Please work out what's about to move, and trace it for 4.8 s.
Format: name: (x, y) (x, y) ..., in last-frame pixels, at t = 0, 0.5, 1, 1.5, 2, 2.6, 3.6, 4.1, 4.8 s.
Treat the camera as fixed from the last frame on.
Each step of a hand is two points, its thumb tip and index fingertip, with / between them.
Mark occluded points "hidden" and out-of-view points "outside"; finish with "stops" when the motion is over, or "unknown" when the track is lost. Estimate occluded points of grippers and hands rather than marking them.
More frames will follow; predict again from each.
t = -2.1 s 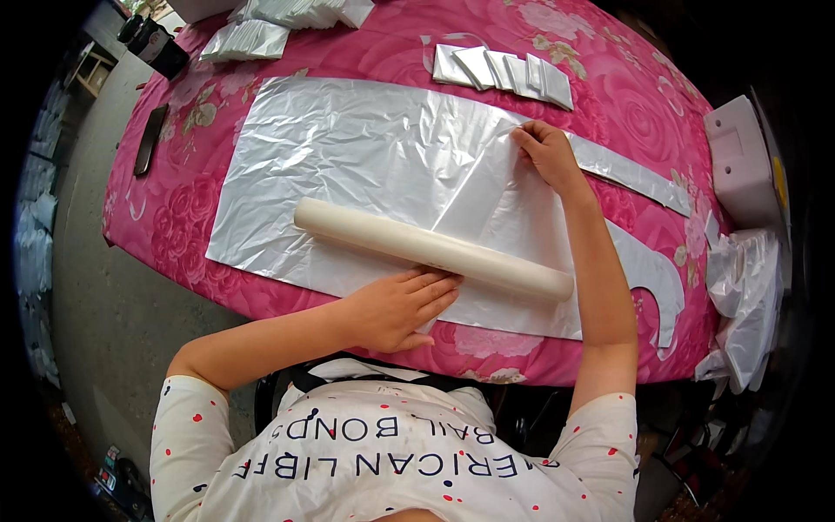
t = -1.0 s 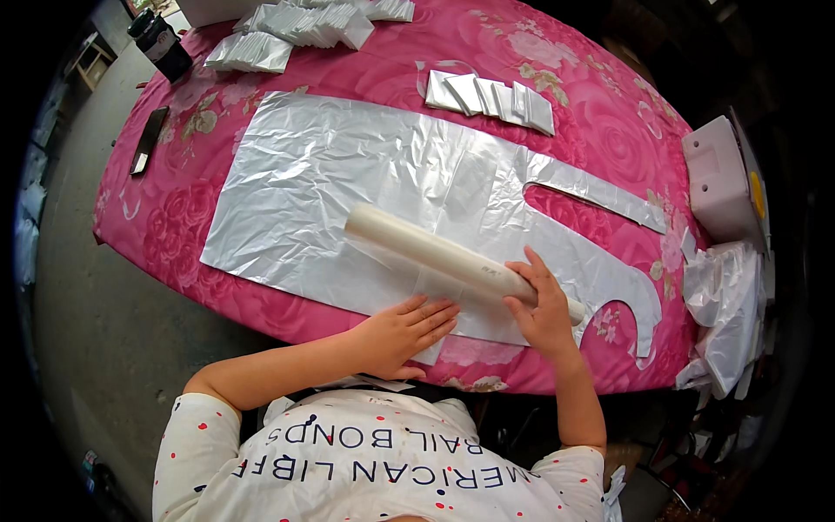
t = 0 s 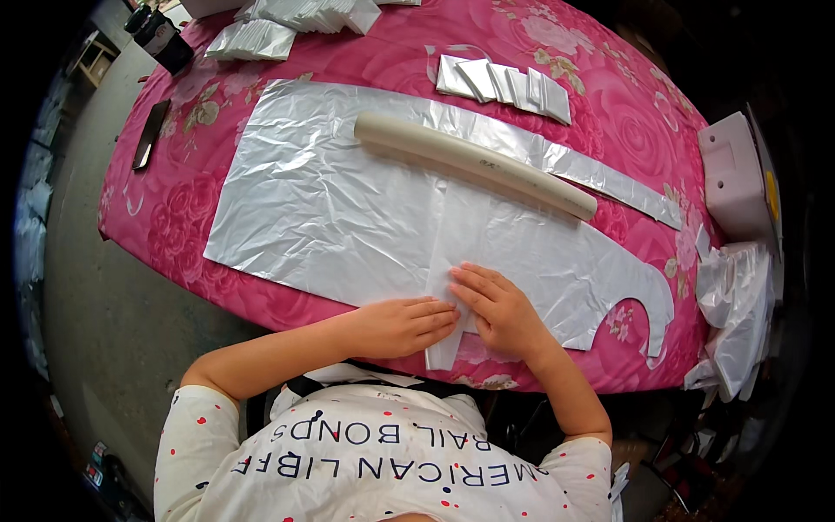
thin white plastic apron: (455, 258) (452, 283) (465, 235) (465, 215) (465, 229) (454, 269) (463, 235) (424, 207) (414, 220)
left hand: (424, 338)/(450, 324) (427, 310)/(453, 271) (441, 259)/(424, 203) (457, 305)/(458, 243) (438, 261)/(455, 230) (428, 287)/(456, 259) (471, 282)/(458, 213) (352, 355)/(365, 350) (326, 337)/(330, 314)
right hand: (480, 307)/(457, 285) (470, 297)/(459, 273) (475, 251)/(477, 259) (475, 256)/(487, 244) (490, 244)/(470, 220) (477, 276)/(470, 264) (478, 252)/(493, 235) (394, 252)/(413, 197) (439, 216)/(447, 208)

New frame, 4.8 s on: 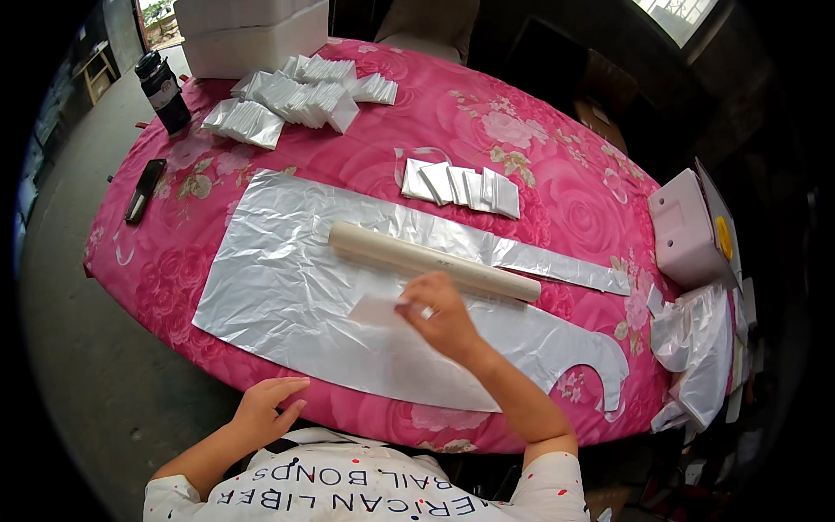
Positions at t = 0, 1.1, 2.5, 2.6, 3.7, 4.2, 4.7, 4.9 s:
bunch of folded white aprons: (462, 188) (443, 180) (422, 301) (423, 300) (380, 74) (379, 85) (367, 86) (374, 86)
left hand: (303, 406)/(308, 386) (445, 178)/(428, 180) (429, 329)/(411, 262) (421, 325)/(414, 279) (364, 281)/(356, 244) (370, 282)/(363, 248) (369, 283)/(363, 249) (363, 277)/(358, 245)
right hand: (402, 308)/(409, 301) (436, 187)/(463, 186) (408, 323)/(413, 286) (407, 323)/(411, 298) (387, 80)/(391, 86) (385, 87)/(396, 93) (378, 81)/(389, 86) (394, 112)/(398, 116)

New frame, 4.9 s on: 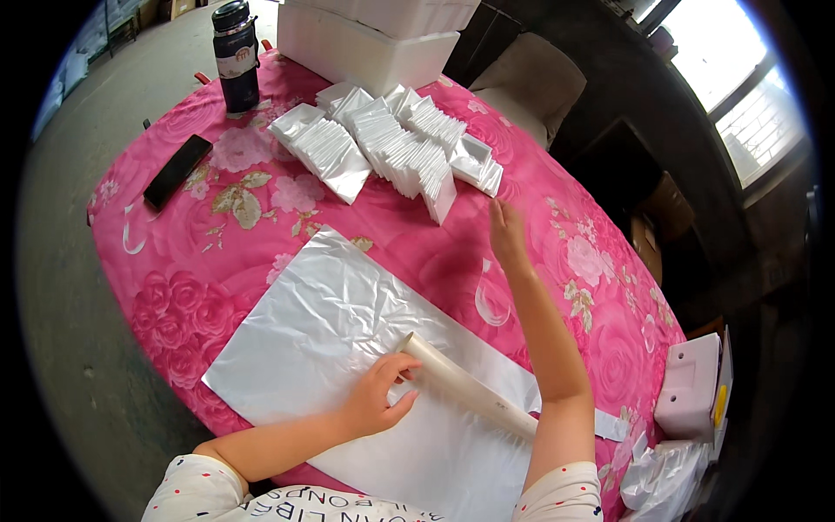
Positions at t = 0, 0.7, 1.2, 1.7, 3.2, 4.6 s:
cream plastic pipe: (475, 393) (471, 396) (462, 438) (458, 461) (486, 483) (488, 477)
thin white plastic apron: (388, 350) (388, 350) (388, 350) (388, 350) (407, 384) (408, 367)
right hand: (492, 206)/(491, 207) (487, 448)/(508, 425) (440, 469)/(473, 451) (502, 474)/(521, 454) outside (550, 392)/(521, 391)

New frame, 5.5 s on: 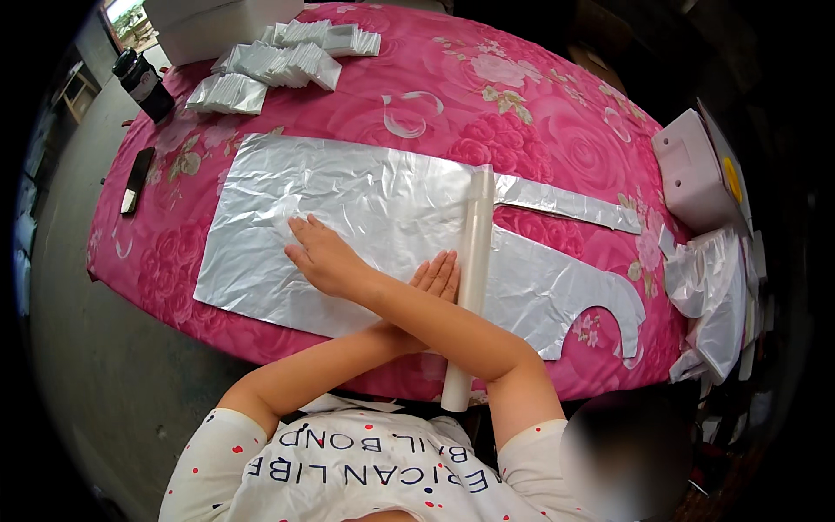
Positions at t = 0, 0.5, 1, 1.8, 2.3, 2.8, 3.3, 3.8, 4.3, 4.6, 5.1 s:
cream plastic pipe: (472, 283) (468, 283) (311, 253) (236, 237) (338, 236) (331, 344) (325, 358) (373, 367) (414, 300) (418, 283) (530, 228)
thin white plastic apron: (372, 235) (367, 242) (306, 236) (235, 201) (347, 206) (363, 300) (382, 294) (440, 261) (420, 241) (408, 237) (400, 269)
left hand: (453, 308)/(456, 265) (440, 178)/(455, 191) (209, 235)/(232, 226) (238, 340)/(255, 306) (320, 324)/(324, 306) (307, 386)/(324, 384) (296, 414)/(314, 399) (273, 381)/(297, 352) (371, 367)/(396, 326) (382, 382)/(401, 322) (396, 392)/(415, 333)
right hand: (293, 250)/(294, 221) (473, 306)/(474, 266) (281, 350)/(259, 322) (217, 215)/(232, 191) (307, 236)/(328, 212) (423, 211)/(423, 220) (450, 216)/(455, 225) (496, 191)/(497, 199) (452, 189)/(455, 198) (459, 182)/(470, 160) (514, 239)/(525, 208)

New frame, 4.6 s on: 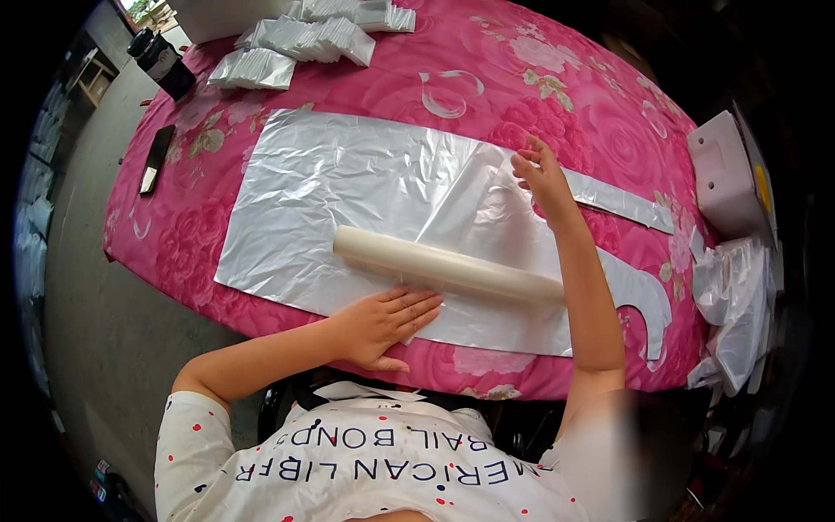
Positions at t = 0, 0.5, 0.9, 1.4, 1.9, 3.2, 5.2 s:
cream plastic pipe: (457, 270) (572, 221) (450, 288) (474, 170) (473, 182) stops
thin white plastic apron: (450, 222) (440, 255) (442, 243) (435, 269) (433, 277) (445, 241) (434, 233)
left hand: (412, 371)/(437, 309) (425, 382)/(450, 322) (431, 386)/(451, 330) (398, 359)/(431, 339) (409, 332)/(433, 303) (422, 274)/(438, 239) (457, 288)/(437, 217)
right hand: (505, 168)/(516, 146) (556, 231)/(569, 200) (454, 301)/(441, 264) (470, 210)/(456, 183) (459, 309)/(437, 287) (470, 255)/(456, 228) (439, 242)/(445, 210)

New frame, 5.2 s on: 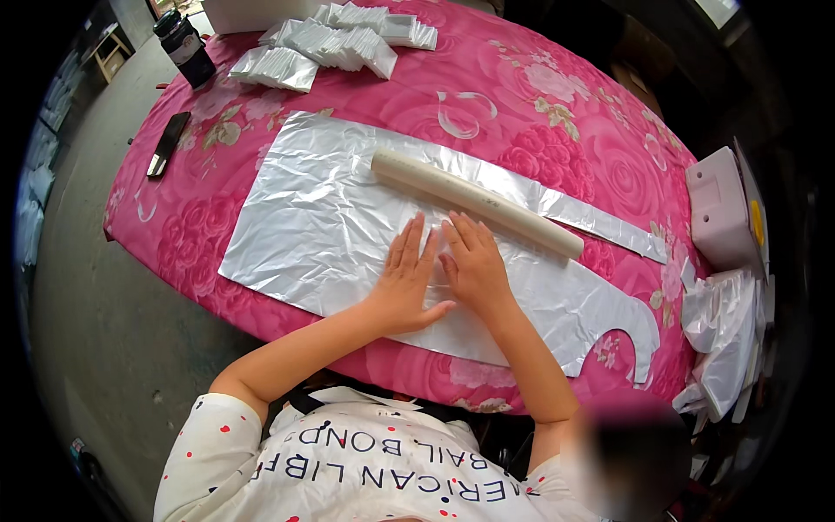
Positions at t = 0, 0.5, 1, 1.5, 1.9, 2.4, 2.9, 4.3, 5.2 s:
cream plastic pipe: (480, 202) (480, 202) (480, 202) (480, 202) (496, 229) (491, 283) (502, 292) (497, 301) (497, 299)
thin white plastic apron: (437, 248) (318, 357) (375, 198) (458, 126) stops
thin white plastic apron: (395, 228) (395, 228) (395, 228) (395, 228) (395, 228) (395, 228) (488, 263) (422, 244) (423, 239)
left hand: (455, 302)/(441, 233) (314, 372)/(327, 378) (330, 336)/(329, 305) (365, 340)/(368, 310) (427, 345)/(438, 307) (490, 359)/(505, 317) (500, 362)/(516, 324) (477, 309)/(488, 270) (475, 310)/(485, 273)
right hand: (441, 257)/(449, 226) (307, 371)/(298, 328) (399, 199)/(398, 191) (476, 149)/(491, 145) (526, 293)/(541, 267) (610, 325)/(620, 308) (634, 338)/(637, 339) (480, 352)/(494, 364) (547, 166)/(528, 149)

